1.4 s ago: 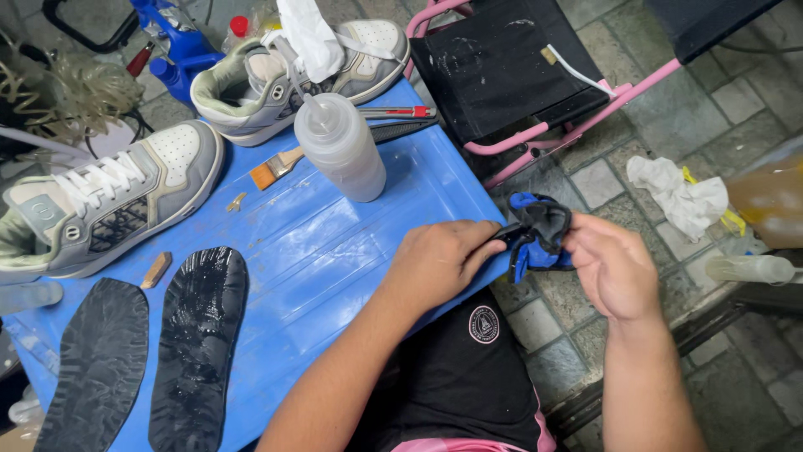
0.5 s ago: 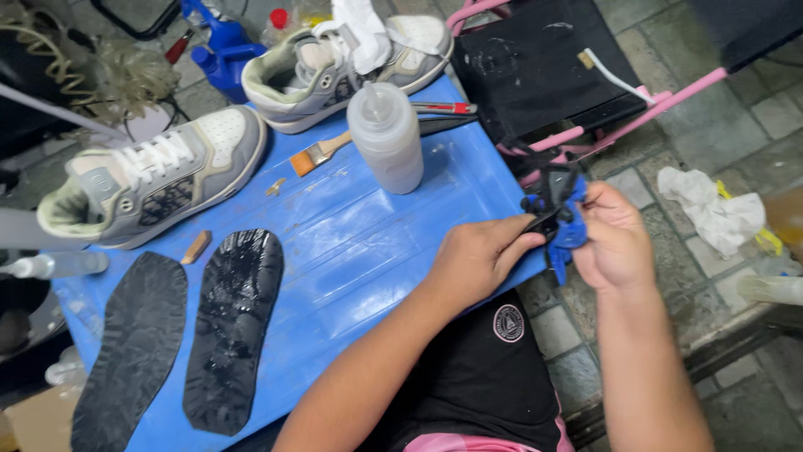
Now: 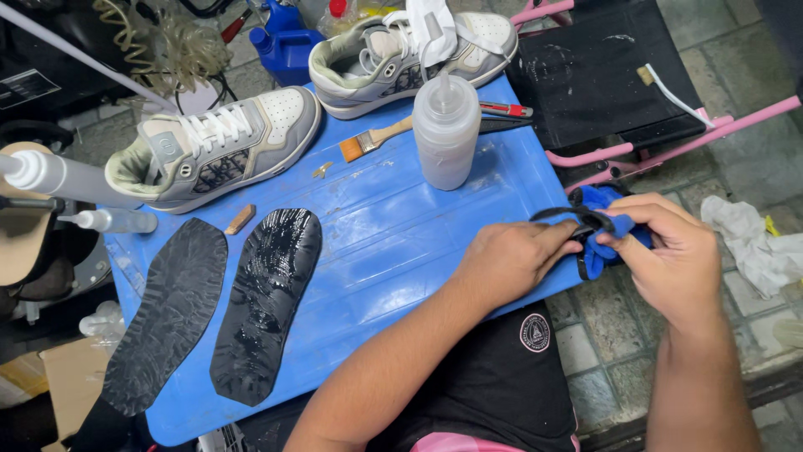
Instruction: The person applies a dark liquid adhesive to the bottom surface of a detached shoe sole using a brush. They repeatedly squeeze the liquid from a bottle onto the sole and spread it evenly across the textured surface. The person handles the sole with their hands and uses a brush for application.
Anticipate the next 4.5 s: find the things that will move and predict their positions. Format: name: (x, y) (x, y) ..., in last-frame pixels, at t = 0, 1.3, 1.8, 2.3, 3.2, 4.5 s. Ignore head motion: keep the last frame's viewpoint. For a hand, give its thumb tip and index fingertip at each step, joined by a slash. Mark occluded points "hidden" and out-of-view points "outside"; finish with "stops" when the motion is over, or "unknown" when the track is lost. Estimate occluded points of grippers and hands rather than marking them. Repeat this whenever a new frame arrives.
blue and gray cloth glove: (602, 229) (651, 176) (583, 105) hidden hidden (592, 93)
black brush: (575, 231) (579, 221) (353, 375) (185, 416) (160, 340) (411, 392)
matte black rubber sole: (166, 314) (166, 314) (166, 314) (166, 314) (180, 303) (461, 312)
left hand: (579, 253)/(571, 231) (582, 236)/(578, 222) (341, 383)/(353, 380) (232, 420)/(193, 406) (202, 363)/(147, 340) (453, 431)/(398, 348)
right hand: (605, 234)/(610, 220) (654, 166)/(667, 135) (597, 134)/(595, 106) (487, 249)/(486, 230) (336, 330)/(330, 277) (549, 347)/(514, 282)

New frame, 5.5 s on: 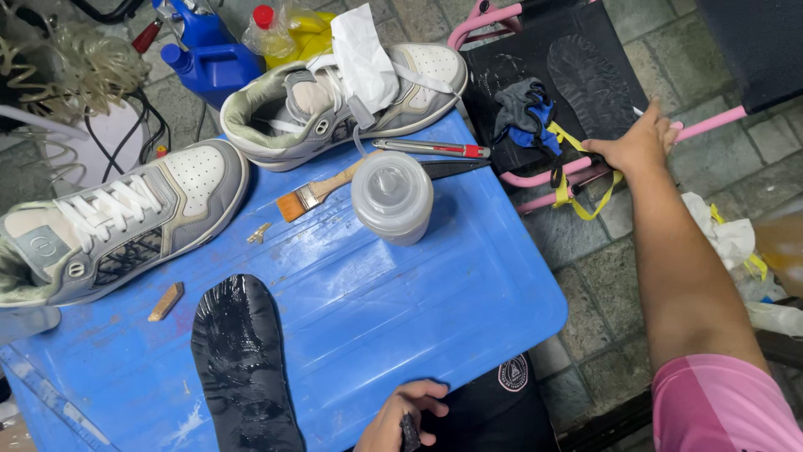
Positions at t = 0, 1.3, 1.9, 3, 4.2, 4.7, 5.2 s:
black brush: (409, 432) outside outside (236, 354) (218, 369) (231, 391) (239, 411)
glossy glue-coated black rubber sole: (245, 370) (280, 395) (301, 387) (281, 418) (294, 404) stops
left hand: (431, 414)/(432, 404) outside outside outside outside stops
right hand: (587, 144)/(667, 93) (336, 375)/(306, 353) (359, 379)/(337, 358) (246, 364)/(221, 349) (226, 376)/(202, 366) (242, 398)/(213, 388) (252, 424)/(221, 414)

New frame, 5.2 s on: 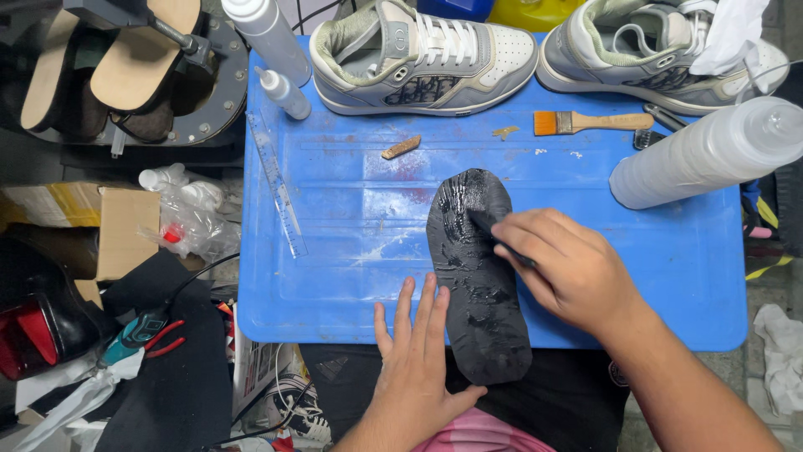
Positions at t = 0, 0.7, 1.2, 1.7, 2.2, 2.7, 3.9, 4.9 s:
blue and gray cloth glove: (752, 175) (752, 175) (752, 175) (752, 175) (752, 175) (752, 175) hidden outside
black brush: (508, 244) (650, 259) (744, 348) (662, 408) outside outside outside outside
glossy glue-coated black rubber sole: (478, 276) (488, 277) (524, 276) (592, 348) outside outside outside outside
left hand: (483, 396)/(437, 290) (495, 398)/(431, 280) (552, 297)/(492, 200) (601, 363)/(564, 259) outside outside outside outside
right hand: (503, 261)/(498, 236) (666, 267)/(660, 256) (788, 360)/(774, 348) (665, 416)/(641, 395) (776, 427)/(733, 381) outside outside outside

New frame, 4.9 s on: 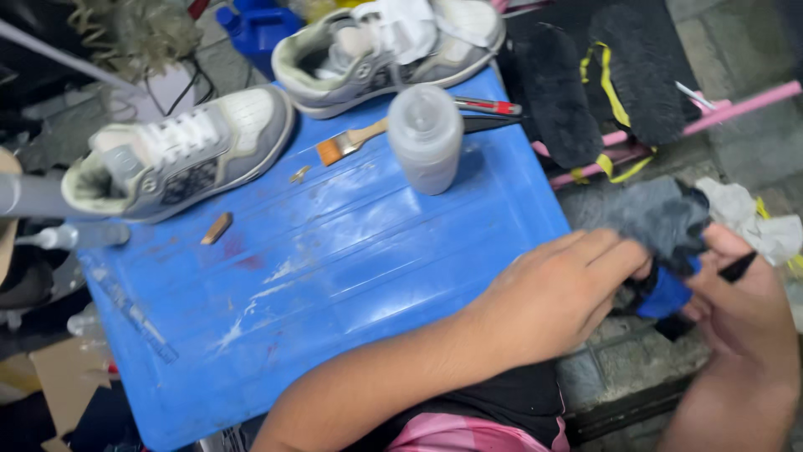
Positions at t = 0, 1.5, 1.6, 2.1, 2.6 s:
blue and gray cloth glove: (655, 239) (281, 376) (272, 377) (219, 340) (190, 364)
black brush: (709, 291) (236, 399) (230, 406) (274, 297) (279, 299)
left hand: (607, 288)/(621, 269) (177, 447)/(155, 424) outside/(134, 435) (182, 420)/(140, 373) (98, 443)/(35, 427)
right hand: (683, 265)/(670, 225) (226, 403)/(215, 393) (229, 406)/(216, 395) (257, 271)/(269, 291) (260, 264)/(273, 288)

